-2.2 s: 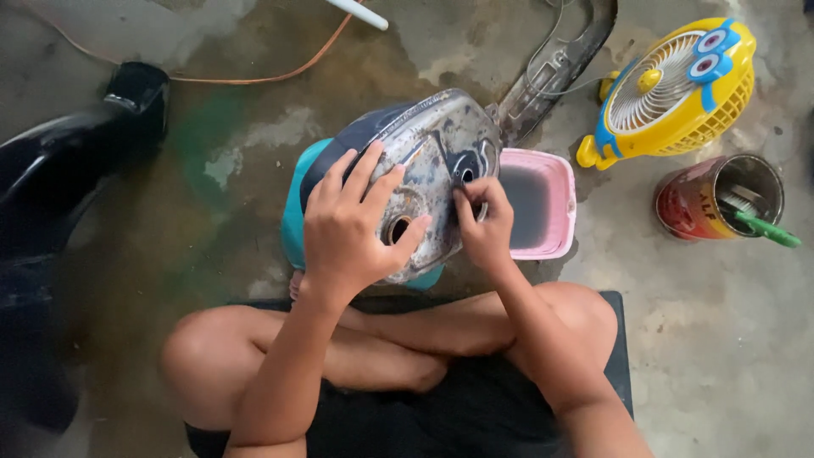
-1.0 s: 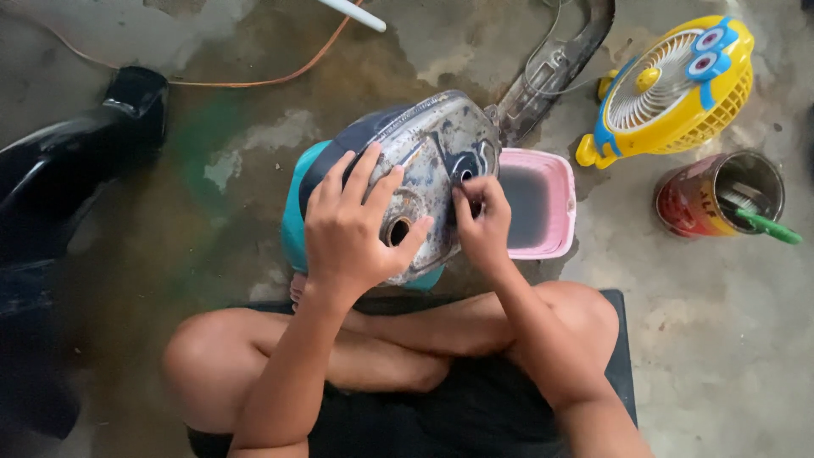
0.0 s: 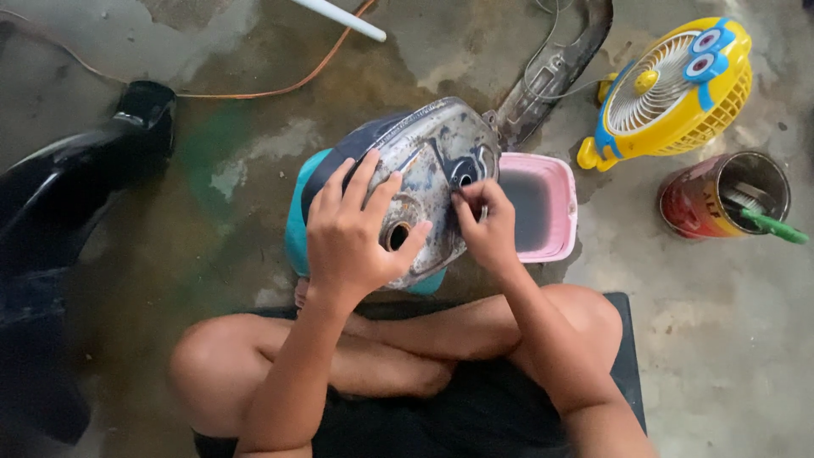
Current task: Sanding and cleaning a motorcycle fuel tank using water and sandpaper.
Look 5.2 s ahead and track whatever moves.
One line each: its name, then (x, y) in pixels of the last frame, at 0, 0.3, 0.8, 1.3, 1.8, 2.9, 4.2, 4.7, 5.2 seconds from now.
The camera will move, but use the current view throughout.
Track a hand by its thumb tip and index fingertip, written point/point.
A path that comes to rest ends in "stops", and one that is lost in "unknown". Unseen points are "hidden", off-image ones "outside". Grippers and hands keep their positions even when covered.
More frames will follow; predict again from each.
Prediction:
right hand: (456, 197)/(465, 199) (456, 198)/(464, 199) (459, 200)/(465, 207) (460, 198)/(470, 217) (457, 190)/(471, 206) stops

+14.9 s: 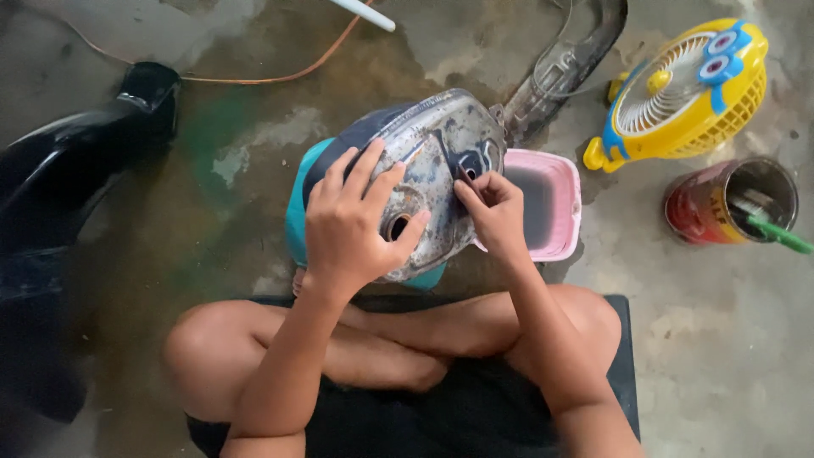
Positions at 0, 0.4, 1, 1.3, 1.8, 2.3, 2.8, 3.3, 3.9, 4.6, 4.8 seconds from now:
metal motorcycle fuel tank: (410, 174) (411, 174) (409, 174) (409, 174) (408, 175) (412, 175) (418, 173) (428, 176) (440, 179) stops
folded dark sandpaper: (467, 178) (468, 185) (469, 182) (470, 182) (468, 188) (463, 177) (463, 186) (457, 181) (452, 190) (447, 184) (450, 196)
left hand: (421, 212)/(400, 166) (422, 212)/(401, 166) (424, 212)/(401, 165) (427, 212)/(401, 164) (423, 214)/(400, 166) (422, 216)/(400, 169) (422, 212)/(399, 168) (422, 219)/(401, 166) (418, 224)/(386, 143) stops
right hand: (459, 186)/(470, 198) (461, 191)/(474, 204) (462, 189)/(473, 201) (462, 189)/(471, 201) (461, 194)/(473, 207) (456, 184)/(466, 198) (455, 192)/(467, 206) (450, 184)/(464, 199) (446, 196)/(461, 208) (441, 190)/(456, 203) (443, 202)/(464, 216)

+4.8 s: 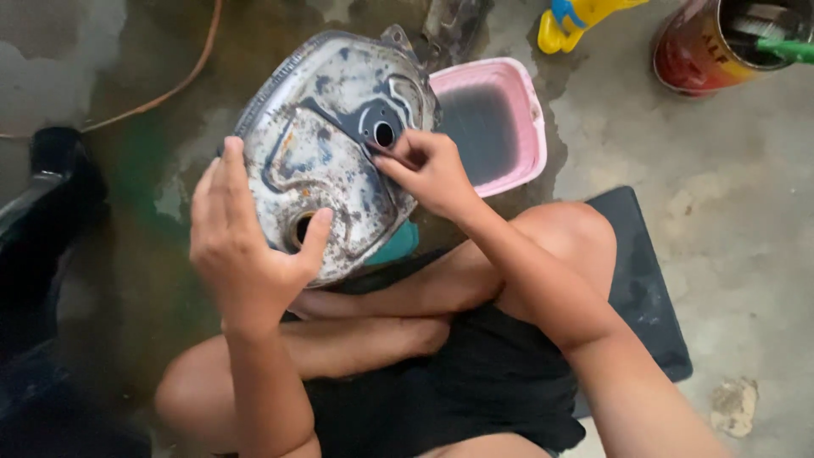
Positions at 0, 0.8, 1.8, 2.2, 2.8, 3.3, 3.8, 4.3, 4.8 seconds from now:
metal motorcycle fuel tank: (329, 153) (322, 154) (305, 155) (307, 159) (307, 157) (298, 157) (301, 158) (299, 159) (295, 166)
folded dark sandpaper: (385, 153) (377, 134) (379, 134) (378, 120) (381, 113) (387, 126) (384, 90) (395, 133) (388, 110)
right hand: (379, 162)/(409, 169) (371, 144)/(396, 159) (374, 144)/(396, 162) (373, 127)/(396, 149) (373, 125)/(397, 150) (378, 135)/(401, 157) (379, 105)/(401, 128) (390, 142)/(393, 140) (383, 122)/(394, 128)

